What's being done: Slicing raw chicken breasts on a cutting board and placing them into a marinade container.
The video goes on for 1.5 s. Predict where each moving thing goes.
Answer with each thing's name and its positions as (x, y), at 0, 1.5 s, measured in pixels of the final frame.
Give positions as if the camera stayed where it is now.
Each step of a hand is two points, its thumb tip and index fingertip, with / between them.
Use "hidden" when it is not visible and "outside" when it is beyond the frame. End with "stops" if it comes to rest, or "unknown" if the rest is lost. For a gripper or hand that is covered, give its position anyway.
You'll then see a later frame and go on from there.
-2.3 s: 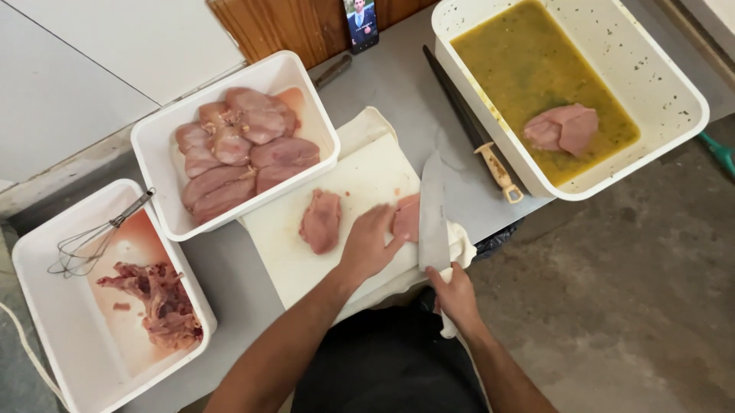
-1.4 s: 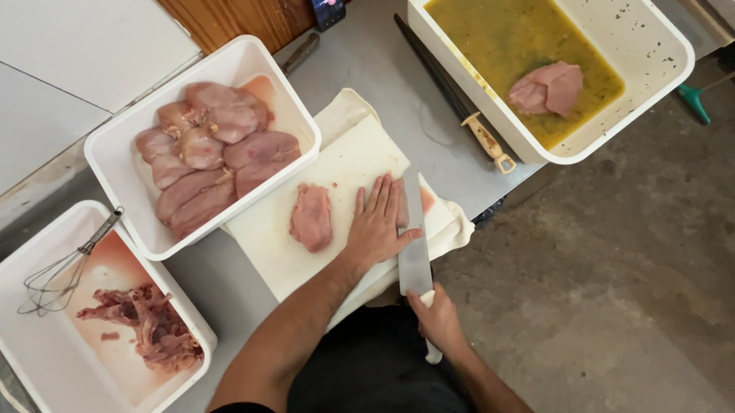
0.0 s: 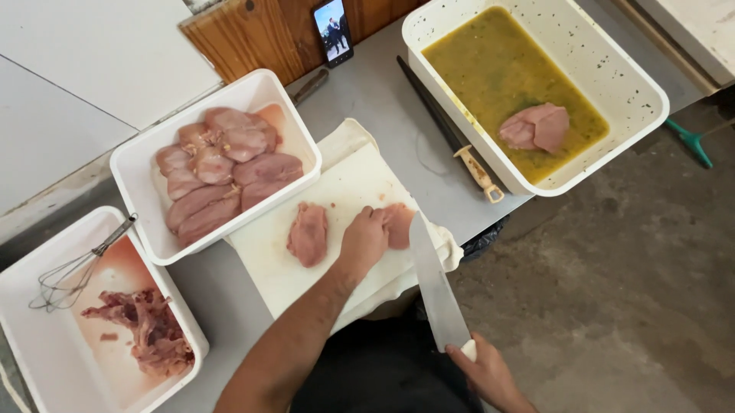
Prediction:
large chef's knife with white handle: (440, 301) (472, 303)
left hand: (383, 226)/(384, 219) (400, 220)/(413, 223)
right hand: (450, 346)/(458, 350) (477, 340)/(489, 345)

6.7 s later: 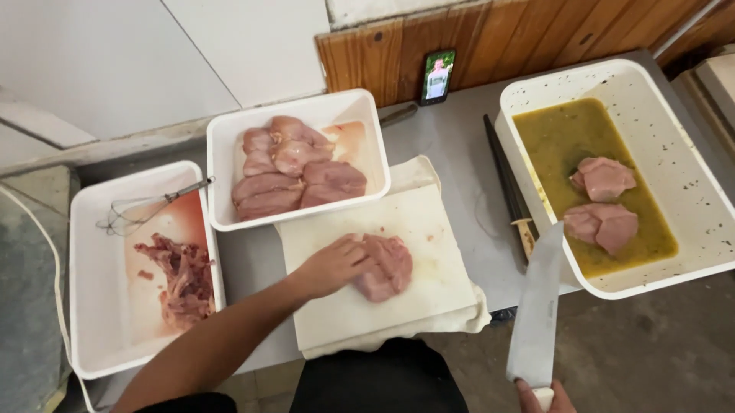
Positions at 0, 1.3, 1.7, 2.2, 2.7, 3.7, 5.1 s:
large chef's knife with white handle: (536, 321) (501, 314) (468, 319) (402, 308) (374, 284) (373, 281) (371, 275)
left hand: (360, 267)/(377, 262) (382, 306)/(366, 272) (361, 271)/(343, 242) (359, 258)/(344, 224) (352, 261)/(345, 254) (353, 264)/(346, 256) (361, 271)/(350, 247)
right hand: (519, 380)/(528, 393) (501, 379)/(508, 384) (477, 382)/(488, 384) (422, 370)/(433, 343) (396, 348)/(399, 304) (395, 332)/(397, 291) (402, 321)/(399, 281)

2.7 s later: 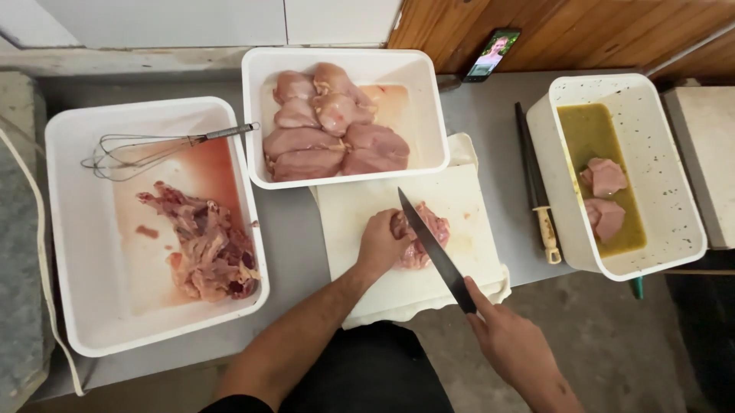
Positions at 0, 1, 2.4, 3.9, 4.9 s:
large chef's knife with white handle: (441, 259) (446, 257) (450, 250) (456, 345) (443, 291)
thick ragged chicken breast piece: (424, 234) (422, 234) (421, 236) (418, 238) (449, 240)
left hand: (411, 235)/(403, 227) (408, 238)/(399, 229) (411, 245)/(399, 220) (409, 227)/(398, 203) (473, 244)/(474, 232)
right hand: (469, 321)/(468, 280) (476, 306)/(470, 267) (489, 296)/(477, 258) (491, 408)/(480, 364) (456, 342)/(454, 304)

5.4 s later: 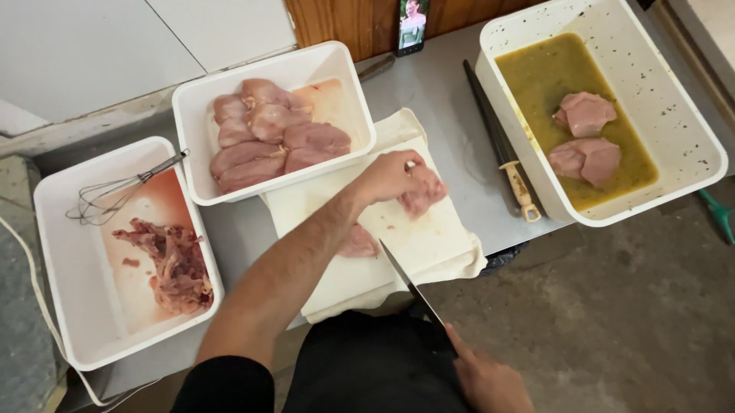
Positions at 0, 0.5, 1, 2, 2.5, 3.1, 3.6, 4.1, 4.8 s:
large chef's knife with white handle: (423, 301) (443, 308) (449, 300) (452, 296) (433, 291) (388, 279) (394, 293) (384, 255) (400, 302)
thick ragged chicken breast piece: (421, 193) (398, 174) stops
smooth tapered chicken fillet: (358, 242) (361, 243) (357, 242) (370, 218) (368, 226) (356, 231) (349, 232) (348, 232) (362, 227)
left hand: (419, 188)/(428, 176) (354, 209)/(346, 184) (349, 243)/(345, 228) (374, 241)/(379, 207) (370, 228)/(360, 209) (355, 238)/(352, 224) (339, 235)/(348, 220) (365, 238)/(357, 210) (386, 234)/(366, 204)
right hand: (458, 367)/(450, 328) (471, 369)/(472, 339) (476, 359)/(480, 321) (473, 361)/(481, 324) (464, 349)/(462, 311) (411, 330)/(410, 288) (406, 359)/(419, 321) (389, 291)/(393, 282) (422, 340)/(432, 339)

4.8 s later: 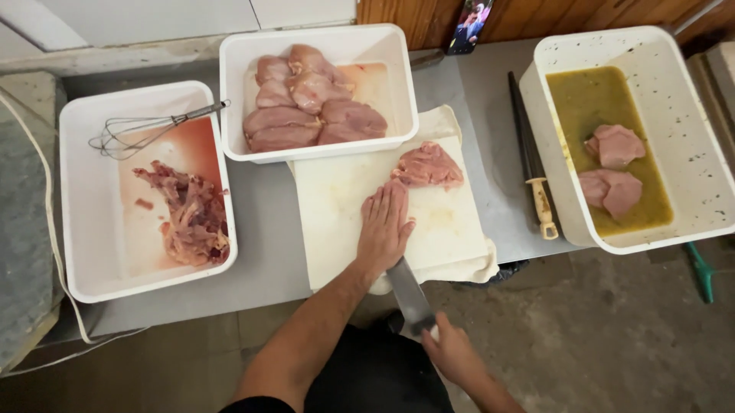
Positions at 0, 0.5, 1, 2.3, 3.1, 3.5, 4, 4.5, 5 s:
large chef's knife with white handle: (408, 293) (406, 274) (382, 248) (441, 305) (463, 311) (475, 314) (468, 223) (470, 225) (463, 231)
smooth tapered chicken fillet: (393, 209) (384, 219) (382, 212) (389, 215) (402, 235) (423, 240) (433, 229) stops
small oval chicken slice: hidden (357, 220) (350, 218) (332, 202) stops
left hand: (412, 221)/(397, 188) (363, 206)/(356, 216) (347, 206)/(346, 213) (393, 191)/(386, 191) (406, 228)/(418, 228) (452, 216)/(462, 211) (435, 258)/(444, 230) (440, 273)/(446, 227) (442, 269)/(449, 225)
right hand: (424, 333)/(433, 333) (415, 329)/(427, 333) (385, 296)/(395, 301) (439, 369)/(451, 370) unknown

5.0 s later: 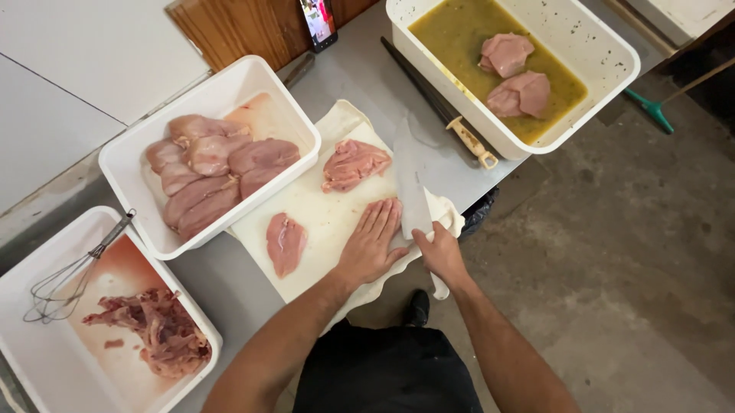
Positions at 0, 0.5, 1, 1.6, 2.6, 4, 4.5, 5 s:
large chef's knife with white handle: (415, 206) (416, 211) (413, 220) (401, 248) (401, 303) (389, 307) (412, 334) (436, 250)
narrow thin chicken slice: hidden hidden hidden hidden hidden (330, 246) (307, 269) (289, 241)
left hand: (413, 251)/(398, 209) (413, 249)/(398, 208) (414, 249)/(396, 206) (417, 254)/(397, 209) (414, 249)/(393, 208) (316, 232)/(318, 240) (304, 251)/(298, 270) (287, 234)/(282, 223)
right hand: (412, 231)/(421, 239) (412, 235)/(422, 238) (408, 244)/(421, 247) (397, 276)/(411, 276) (412, 328)/(426, 310) (409, 359)/(425, 358) (441, 388)/(456, 380) (443, 296)/(450, 302)

